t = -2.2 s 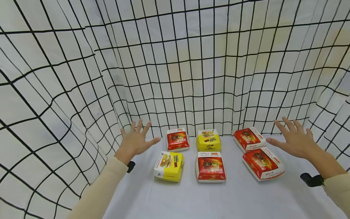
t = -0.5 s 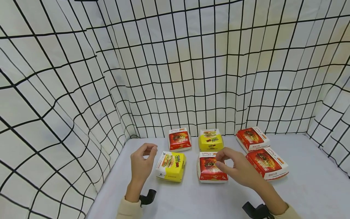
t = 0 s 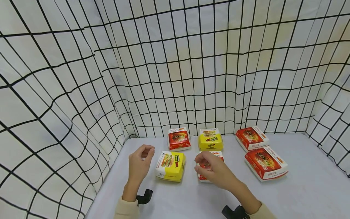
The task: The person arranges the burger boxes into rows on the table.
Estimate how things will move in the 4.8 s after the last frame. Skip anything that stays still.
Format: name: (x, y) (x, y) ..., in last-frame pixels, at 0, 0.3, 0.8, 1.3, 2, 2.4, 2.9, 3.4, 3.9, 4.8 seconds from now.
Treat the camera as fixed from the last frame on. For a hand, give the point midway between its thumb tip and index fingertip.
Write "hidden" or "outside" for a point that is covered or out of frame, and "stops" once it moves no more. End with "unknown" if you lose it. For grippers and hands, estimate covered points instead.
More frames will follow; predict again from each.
left hand: (148, 148) (149, 150) (153, 156) (156, 160) (157, 162) (156, 162) (155, 162) (154, 162) (153, 161) (152, 157)
right hand: (188, 164) (179, 166) (170, 168) (168, 158) (168, 158) (169, 159) (169, 161) (168, 162) (169, 164) (171, 161)

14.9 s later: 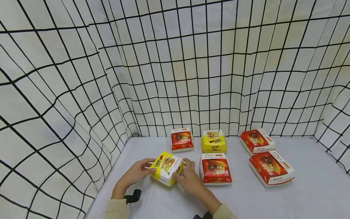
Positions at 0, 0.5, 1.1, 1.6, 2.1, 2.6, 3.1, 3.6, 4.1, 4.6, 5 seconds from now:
yellow and white burger box: (167, 168) (167, 168) (169, 168) (169, 168) (169, 168) (170, 168) (170, 168) (171, 168) (172, 168) (174, 168) (175, 168)
left hand: (150, 164) (151, 165) (151, 162) (149, 159) (151, 161) (152, 160) (153, 159) (155, 161) (157, 160) (160, 160) (161, 159)

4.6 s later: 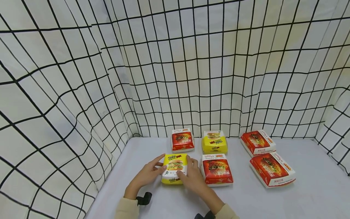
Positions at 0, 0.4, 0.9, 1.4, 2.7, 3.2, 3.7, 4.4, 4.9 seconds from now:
left hand: (160, 160) (161, 160) (162, 160) (163, 160) (158, 154) (156, 153) (156, 149) (163, 144) (165, 140)
right hand: (175, 163) (176, 163) (177, 163) (178, 164) (181, 153) (190, 147) (194, 142) (190, 139) (185, 140)

